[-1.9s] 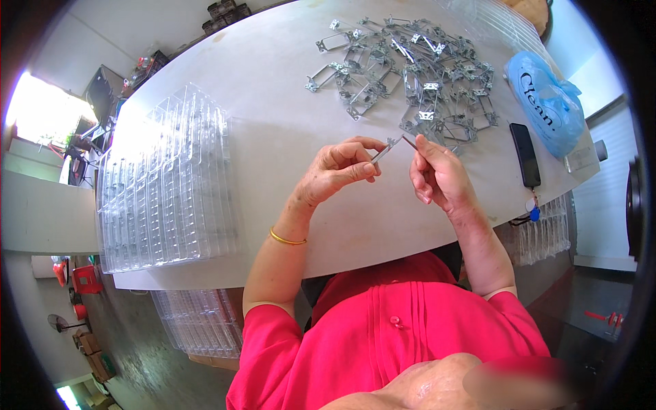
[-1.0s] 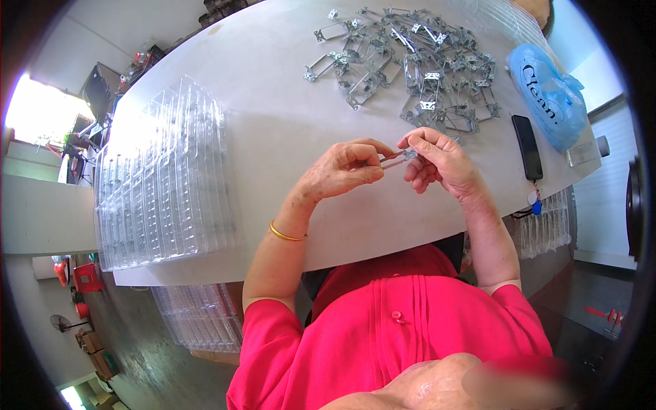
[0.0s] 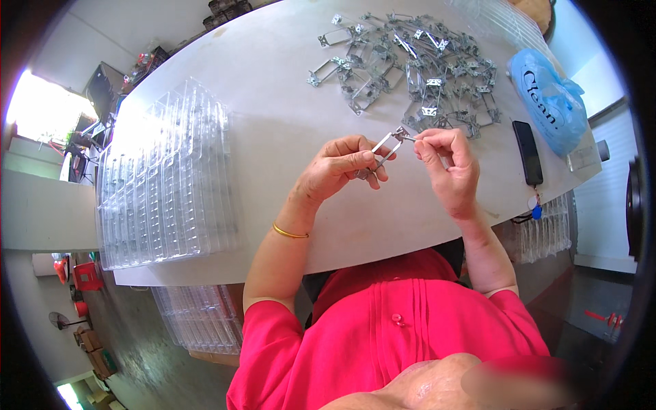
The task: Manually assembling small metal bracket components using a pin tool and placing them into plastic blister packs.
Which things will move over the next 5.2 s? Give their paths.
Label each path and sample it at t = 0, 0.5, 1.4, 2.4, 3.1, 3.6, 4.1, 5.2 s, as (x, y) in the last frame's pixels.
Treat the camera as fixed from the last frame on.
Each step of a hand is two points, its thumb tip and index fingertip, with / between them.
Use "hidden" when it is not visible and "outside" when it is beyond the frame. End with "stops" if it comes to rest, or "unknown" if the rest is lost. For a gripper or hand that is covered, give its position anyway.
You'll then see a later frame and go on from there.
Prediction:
thin metal pin tool: (410, 138) (404, 137) (414, 170) (423, 160) stops
metal frame bracket: (382, 153) (388, 148) (372, 153) (374, 155) (217, 184) (129, 208) (124, 224) (119, 230)
left hand: (372, 153)/(376, 161) (380, 160)/(382, 167) (359, 143)/(356, 144) (360, 158)/(355, 160) (192, 223)/(188, 224) (131, 225)/(129, 229) (141, 224)/(140, 227) (337, 218)/(311, 183)
right hand: (421, 145)/(430, 144) (413, 147)/(421, 151) (426, 174)/(433, 171) (430, 164)/(432, 161) stops

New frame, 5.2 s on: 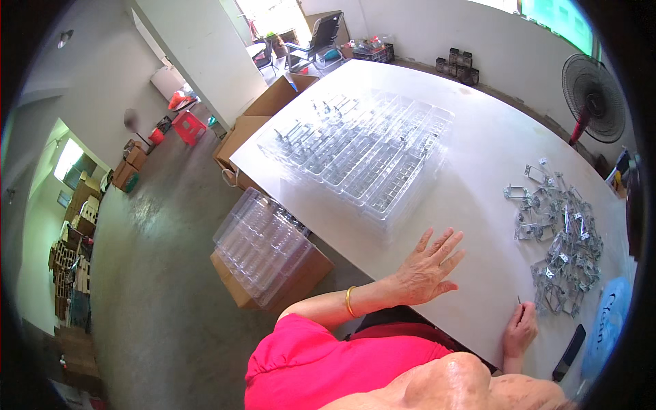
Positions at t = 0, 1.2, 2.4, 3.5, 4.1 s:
thin metal pin tool: (520, 300) (525, 302) (515, 305) (507, 320) (506, 323)
left hand: (456, 286)/(464, 251) (454, 281)/(458, 253) (446, 280)/(452, 253) (471, 240)/(475, 224) (501, 188)/(501, 183)
right hand: (523, 307)/(524, 308) (528, 308)/(529, 309) (519, 311)/(521, 313) (511, 328)/(514, 330) (507, 331)/(512, 332)

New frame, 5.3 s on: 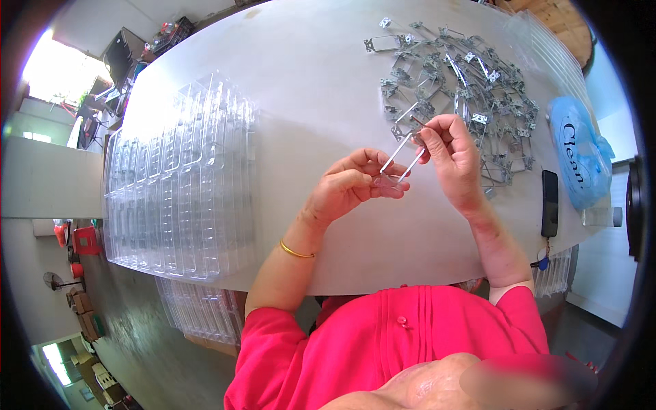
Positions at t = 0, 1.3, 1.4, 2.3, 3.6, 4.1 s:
thin metal pin tool: (417, 121) (408, 139) (409, 140) (418, 142) (417, 156) (416, 165)
metal frame bracket: (402, 159) (390, 155) (393, 156) (408, 185) (389, 174) (397, 186)
left hand: (373, 174)/(391, 162) (380, 173)/(383, 174) (382, 174)/(385, 173) (397, 200)/(404, 175) (383, 186)/(392, 168) (389, 201)/(397, 179)
right hand: (426, 132)/(427, 131) (423, 148)/(425, 147) (423, 150)/(426, 148) (423, 147)/(420, 150) (425, 164)/(424, 165) (427, 162)/(416, 170)

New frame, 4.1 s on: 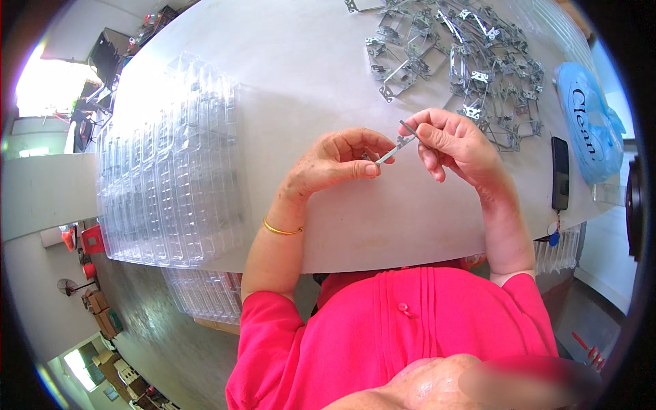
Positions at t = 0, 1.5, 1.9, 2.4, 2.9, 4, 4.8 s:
thin metal pin tool: (408, 128) (405, 130) (403, 116) (391, 126) (414, 125) (409, 122) (410, 129)
metal frame bracket: (390, 152) (388, 150) (363, 124) (368, 128) (387, 144) (382, 132) (394, 151)
left hand: (379, 169)/(389, 145) (379, 168)/(390, 138) (364, 151)/(369, 108) (378, 155)/(377, 110) (348, 124)/(370, 129) (370, 137)/(381, 146) (387, 166)/(385, 169)
right hand: (420, 123)/(409, 133) (407, 133)/(417, 144) (414, 121)/(413, 131) (401, 131)/(404, 139) (419, 135)/(434, 134) (415, 130)/(417, 135) (411, 133)/(413, 137)

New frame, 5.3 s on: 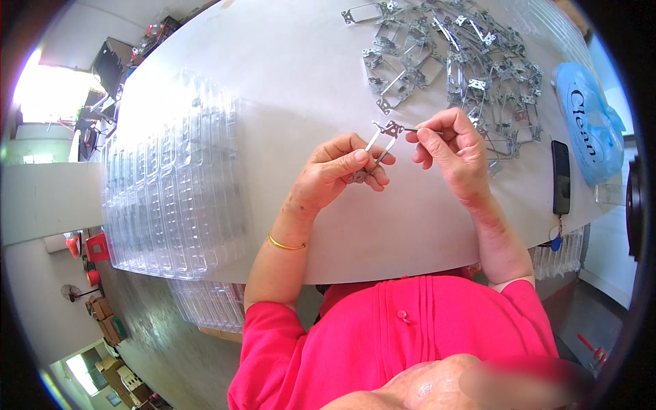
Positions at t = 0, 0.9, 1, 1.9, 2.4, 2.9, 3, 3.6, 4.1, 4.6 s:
thin metal pin tool: (410, 129) (410, 130) (407, 129) (406, 151) (416, 134) (404, 141) (401, 142) (417, 121) (401, 136) (396, 140)
metal frame bracket: (375, 152) (379, 152) (379, 152) (388, 166) (382, 162) (382, 161) (381, 161) (384, 146) (375, 141) (358, 138)
left hand: (363, 150)/(367, 163) (368, 157)/(371, 171) (370, 160)/(373, 174) (383, 182)/(378, 186) (374, 167)/(380, 174) (375, 165)/(372, 177) (377, 168)/(375, 179) (377, 164)/(374, 158) (378, 159)/(373, 145) (362, 158)/(363, 154)
right hand: (427, 133)/(428, 128) (424, 134)/(426, 133) (421, 134)/(424, 135) (415, 139)/(404, 144) (435, 123)/(432, 127) (410, 148)/(418, 146) (408, 148)/(416, 146) (420, 130)/(421, 133) (404, 146)/(413, 148) (399, 151)/(408, 154)

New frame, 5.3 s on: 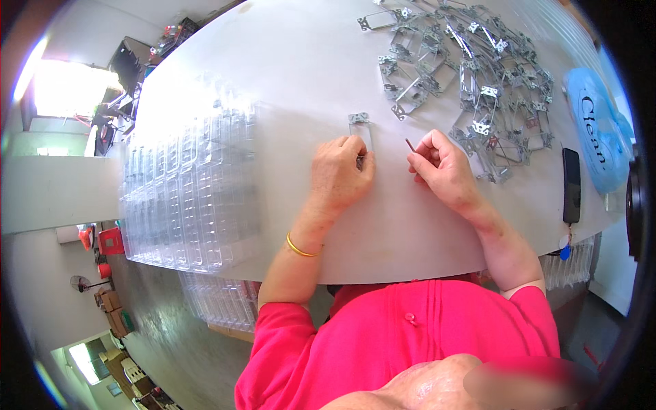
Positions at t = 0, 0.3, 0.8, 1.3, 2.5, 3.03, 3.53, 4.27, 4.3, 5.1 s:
thin metal pin tool: (410, 146) (411, 141) (417, 136) (419, 130) (424, 129) (423, 132) (424, 132) (422, 132) (422, 132) (409, 162)
metal frame bracket: (361, 138) (358, 133) (395, 169) (173, 190) (150, 147) (151, 150) (154, 146) hidden hidden hidden
left hand: (369, 154)/(361, 157) (367, 150)/(361, 151) (390, 196)/(388, 193) (186, 211)/(187, 209) (157, 154)/(156, 154) (158, 155)/(157, 156) (162, 155)/(160, 152) (124, 160)/(127, 159) (123, 160)/(125, 159) (332, 54)/(313, 49)
right hand: (412, 157)/(420, 158) (411, 153)/(419, 154) (418, 143)/(426, 145) (419, 136)/(428, 139) (425, 136)/(433, 139) (424, 140)/(432, 141) (424, 141)/(432, 142) (424, 139)/(424, 143) (425, 140)/(424, 144) (411, 171)/(415, 163)

